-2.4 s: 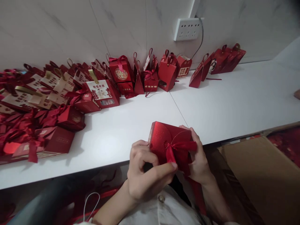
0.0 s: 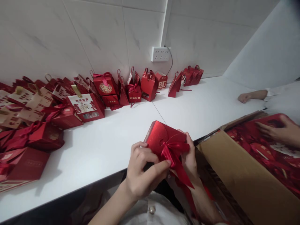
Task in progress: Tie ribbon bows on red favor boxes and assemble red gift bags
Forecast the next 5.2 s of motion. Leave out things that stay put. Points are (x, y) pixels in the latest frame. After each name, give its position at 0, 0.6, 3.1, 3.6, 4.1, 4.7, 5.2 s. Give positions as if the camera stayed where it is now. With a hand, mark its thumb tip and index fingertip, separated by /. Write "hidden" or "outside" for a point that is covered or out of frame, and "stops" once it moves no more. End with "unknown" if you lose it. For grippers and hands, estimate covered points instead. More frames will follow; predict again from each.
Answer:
plain red favor box with ribbon bow: (166, 145) (171, 149) (257, 135) (239, 132) hidden hidden hidden
red favor box with gold print and bow: (20, 167) (20, 167) (20, 167) (20, 167) (20, 167) (7, 181) (76, 159)
right hand: (167, 157)/(183, 133) (168, 165)/(189, 138) (246, 144)/(265, 134) (260, 145)/(272, 131) (145, 146)/(142, 150) (132, 145)/(134, 146) (132, 141)/(134, 143)

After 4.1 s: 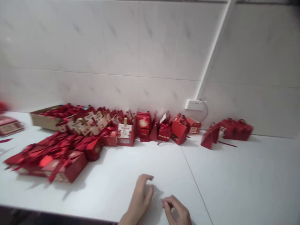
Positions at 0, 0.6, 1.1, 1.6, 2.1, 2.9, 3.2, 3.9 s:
red favor box with gold print and bow: (67, 167) (64, 170) (103, 176) (147, 175) (142, 190) (142, 192) (143, 197) (143, 196)
left hand: (150, 183)/(153, 178) (73, 174)/(50, 171) (106, 198)/(87, 184) (137, 177)/(135, 162) (131, 199)/(132, 175) (135, 179)/(130, 187) (134, 180)/(129, 188) (143, 189)/(141, 181)
right hand: (165, 201)/(160, 205) (151, 189)/(151, 192) (152, 184)/(153, 188) (166, 167)/(161, 162) (162, 178)/(159, 171) (155, 184)/(157, 198) (155, 187)/(153, 185) (158, 203)/(160, 216)

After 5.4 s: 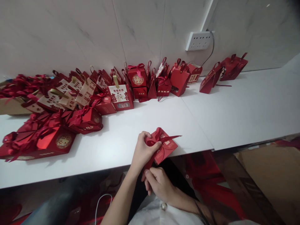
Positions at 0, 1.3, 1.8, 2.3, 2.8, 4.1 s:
left hand: (158, 142)/(150, 139) (160, 141)/(150, 139) (160, 142)/(151, 139) (147, 143)/(148, 144) (149, 139)/(146, 148) (146, 136)/(145, 145)
right hand: (142, 169)/(143, 184) (175, 150)/(183, 162) (161, 129)/(169, 138) (168, 131)/(174, 141) (170, 134)/(175, 144) (169, 134)/(172, 143)

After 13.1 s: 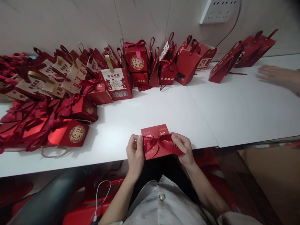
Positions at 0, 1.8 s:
right hand: (172, 134)/(177, 147) (164, 150)/(166, 125)

